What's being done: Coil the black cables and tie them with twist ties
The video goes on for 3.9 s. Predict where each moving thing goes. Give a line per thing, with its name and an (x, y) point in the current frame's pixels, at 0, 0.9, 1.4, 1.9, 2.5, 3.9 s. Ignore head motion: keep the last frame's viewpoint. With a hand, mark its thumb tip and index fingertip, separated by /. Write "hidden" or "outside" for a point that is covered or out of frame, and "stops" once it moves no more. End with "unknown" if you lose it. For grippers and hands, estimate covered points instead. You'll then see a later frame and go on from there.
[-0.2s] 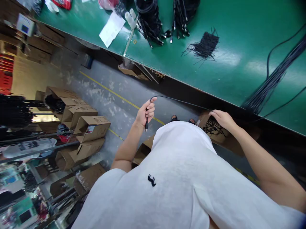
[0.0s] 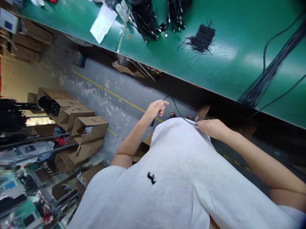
black cable: (176, 108) (180, 103) (181, 111) (180, 112) (186, 112) (188, 116)
left hand: (165, 101)/(169, 104) (175, 102)/(179, 107) (180, 113)/(182, 119) (187, 105)/(188, 111) (186, 107)/(187, 117) (189, 120)/(186, 129)
right hand: (199, 124)/(201, 126) (213, 103)/(206, 105) (215, 101)/(209, 101) (194, 129)/(192, 130) (210, 109)/(205, 113) (196, 114)/(195, 117)

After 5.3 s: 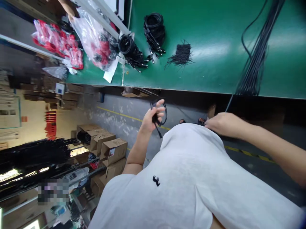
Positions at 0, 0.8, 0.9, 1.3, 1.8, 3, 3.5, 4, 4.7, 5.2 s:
black cable: (159, 113) (175, 121) (163, 116) (175, 110) (184, 109) (176, 111) (186, 120) (179, 123) (167, 103) (166, 103)
left hand: (157, 107)/(161, 104) (165, 123)/(171, 131) (149, 112)/(156, 119) (185, 114)/(187, 117) (198, 109)/(194, 115) (186, 114)/(186, 117) (195, 128)/(193, 132) (177, 120)/(180, 123) (159, 104)/(162, 109) (163, 101)/(164, 109)

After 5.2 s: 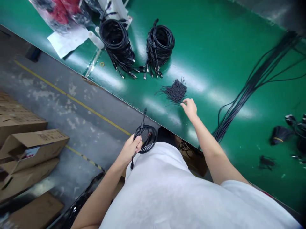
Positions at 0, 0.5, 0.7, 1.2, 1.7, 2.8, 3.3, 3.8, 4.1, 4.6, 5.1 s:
black cable: (145, 137) (143, 129) (152, 122) (159, 124) (151, 141) (150, 126) (146, 110) (141, 130) (151, 118) (156, 126) (159, 104)
black twist tie: hidden (185, 91) (160, 132) (155, 129) hidden hidden hidden hidden hidden hidden (162, 109)
left hand: (143, 136)/(141, 141) (137, 126)/(142, 131) (146, 123)/(151, 129) (152, 128)/(153, 119) (151, 130)/(154, 124) (146, 122)/(148, 112) (148, 113)/(145, 110) (149, 123)/(150, 115) (154, 122)/(153, 115) (153, 116)/(154, 115) (163, 110)/(163, 110)
right hand: (178, 104)/(178, 106) (184, 92)/(185, 96) (163, 128)/(163, 130) (153, 129)/(154, 129) (151, 134)/(149, 130) (147, 120)/(149, 119) (147, 113)/(149, 113) (145, 126)/(150, 125) (151, 111)/(152, 110) (154, 113)/(154, 113) (162, 110)/(165, 114)

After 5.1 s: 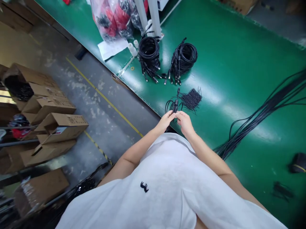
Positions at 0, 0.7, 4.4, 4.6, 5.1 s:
black cable: (174, 107) (187, 48) hidden hidden hidden
black cable: hidden hidden (156, 153) (145, 138) (159, 160)
left hand: (176, 113)/(176, 113) (188, 43)/(188, 47) (153, 154)/(153, 159) (130, 130)/(136, 136) (158, 167)/(158, 167)
right hand: (175, 113)/(177, 117) (191, 122)/(189, 125) (178, 145)/(177, 145) (201, 141)/(202, 139) (166, 158)/(169, 157)

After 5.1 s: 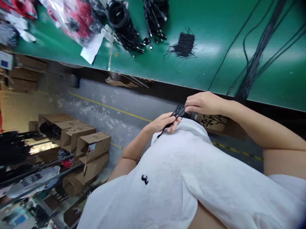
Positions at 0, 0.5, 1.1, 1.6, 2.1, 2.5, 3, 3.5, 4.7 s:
black cable: (177, 114) (148, 108) (155, 105) (180, 115) (147, 104) (178, 114) (152, 108) (176, 113) (158, 104)
left hand: (178, 117)/(180, 121) (146, 99)/(151, 96) (134, 98)/(142, 92) (175, 112)/(178, 121) (141, 97)/(145, 94) (175, 120)/(176, 125) (142, 99)/(148, 94) (184, 122)/(183, 124) (149, 103)/(152, 108)
right hand: (183, 108)/(186, 110) (204, 112)/(207, 115) (220, 98)/(220, 99) (193, 101)/(194, 106) (212, 112)/(216, 115) (189, 105)/(192, 109) (212, 105)/(212, 101) (188, 118)/(188, 120) (166, 100)/(166, 106)

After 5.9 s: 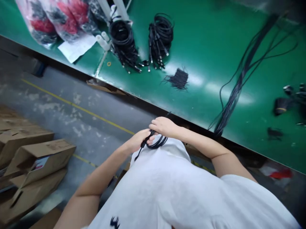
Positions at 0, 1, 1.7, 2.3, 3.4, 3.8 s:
black cable: (155, 139) (159, 112) (166, 125) (160, 130) (164, 133) (164, 132)
black twist tie: hidden (204, 89) (166, 126) (161, 128) hidden hidden
left hand: (155, 132)/(156, 135) (155, 111)/(158, 116) (164, 124)/(160, 127) (159, 125)/(158, 128) (168, 120)/(165, 126) (170, 120)/(166, 124)
right hand: (154, 132)/(153, 129) (206, 98)/(205, 99) (170, 132)/(171, 133) (166, 131)/(167, 133) (169, 124)/(171, 125) (168, 122)/(170, 121)

